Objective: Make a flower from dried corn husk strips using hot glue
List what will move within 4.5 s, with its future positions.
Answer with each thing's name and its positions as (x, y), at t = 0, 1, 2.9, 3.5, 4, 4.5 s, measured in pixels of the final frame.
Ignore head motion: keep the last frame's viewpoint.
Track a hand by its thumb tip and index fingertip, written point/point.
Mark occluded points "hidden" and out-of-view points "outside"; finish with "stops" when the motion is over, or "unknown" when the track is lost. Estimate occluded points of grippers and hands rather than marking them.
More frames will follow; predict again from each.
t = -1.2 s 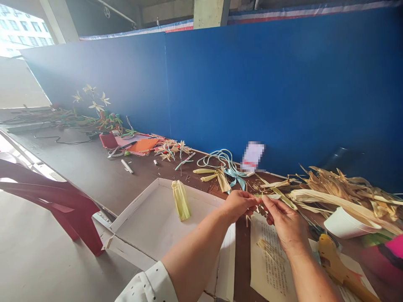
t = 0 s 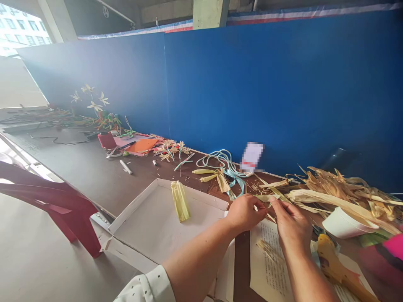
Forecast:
left hand: (267, 211)/(263, 211) (266, 207)/(266, 207) (268, 207)/(265, 204) (264, 204)/(262, 206) stops
right hand: (272, 197)/(273, 203) (274, 196)/(274, 201) (271, 200)/(269, 199) (267, 198)/(267, 199) (268, 197)/(263, 199) (270, 196)/(263, 195)

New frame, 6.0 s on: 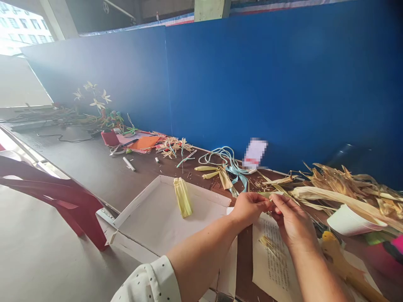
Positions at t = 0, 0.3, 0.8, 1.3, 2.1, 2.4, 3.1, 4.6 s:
left hand: (274, 202)/(270, 205) (273, 206)/(271, 206) (273, 209)/(269, 207) (271, 209)/(269, 209) (268, 209)/(267, 209) (265, 208)/(266, 209) (274, 209)/(263, 202) (268, 208)/(269, 208)
right hand: (272, 195)/(273, 195) (278, 193)/(278, 195) (282, 194)/(281, 195) (280, 193)/(279, 196) (279, 194)/(276, 196) (278, 193)/(276, 196) (274, 193)/(276, 195) unknown

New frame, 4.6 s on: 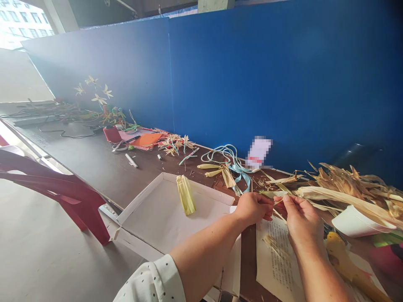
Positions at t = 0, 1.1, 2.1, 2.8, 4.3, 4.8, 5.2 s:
small corn husk flower piece: (276, 203) (270, 201) (266, 199) (269, 195) (273, 201) (269, 203) (270, 200)
left hand: (273, 208)/(274, 207) (275, 203)/(272, 205) (278, 199)/(269, 198) (277, 198)/(269, 201) (279, 208)/(273, 208) stops

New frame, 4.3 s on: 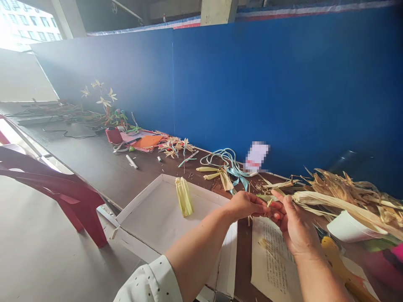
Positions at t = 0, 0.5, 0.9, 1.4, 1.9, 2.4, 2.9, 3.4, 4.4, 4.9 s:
left hand: (274, 211)/(268, 211) (277, 213)/(268, 210) (276, 212)/(269, 210) (275, 205)/(266, 208) (273, 211)/(267, 211) (268, 209)/(266, 208) (267, 208)/(262, 206) (268, 207)/(263, 206) (266, 204)/(263, 204) (266, 203)/(262, 203)
right hand: (285, 195)/(272, 192) (269, 202)/(268, 205) (270, 202)/(268, 204) (281, 198)/(269, 192) (270, 201)/(265, 200) (270, 202)/(268, 194) (266, 200)/(266, 197) (267, 200)/(270, 192) (279, 196)/(283, 189) unknown

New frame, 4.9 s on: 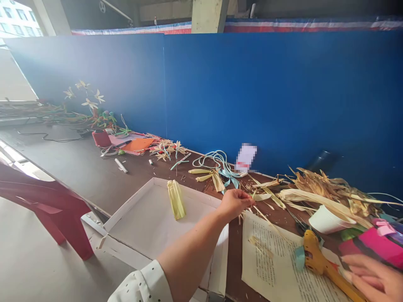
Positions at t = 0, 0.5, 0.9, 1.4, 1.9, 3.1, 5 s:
small corn husk flower piece: (254, 204) (253, 198) (246, 191) (241, 182) stops
yellow hot glue gun: (320, 261) (321, 256) (288, 196) (264, 197) (261, 200) stops
left hand: (254, 201)/(251, 202) (254, 201)/(252, 203) (247, 191)/(245, 195) (243, 185)/(242, 188) stops

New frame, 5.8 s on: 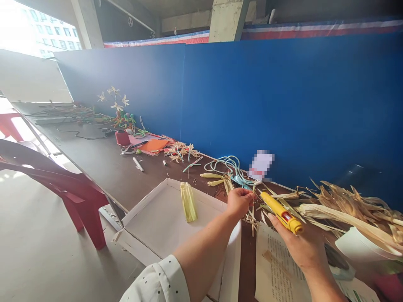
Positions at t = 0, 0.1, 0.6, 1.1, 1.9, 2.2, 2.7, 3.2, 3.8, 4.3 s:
yellow hot glue gun: (282, 213) (281, 213) (279, 214) (281, 214) (281, 214) (281, 214) (281, 214) (287, 212) (288, 235) (301, 247)
right hand: (273, 216)/(274, 217) (274, 215)/(273, 218) (274, 215)/(271, 220) (275, 215)/(271, 219) (275, 216)/(273, 220) (273, 217)/(271, 219) (274, 216)/(271, 220) (279, 214)/(280, 217) (293, 244)/(289, 236) (310, 259)/(305, 250)

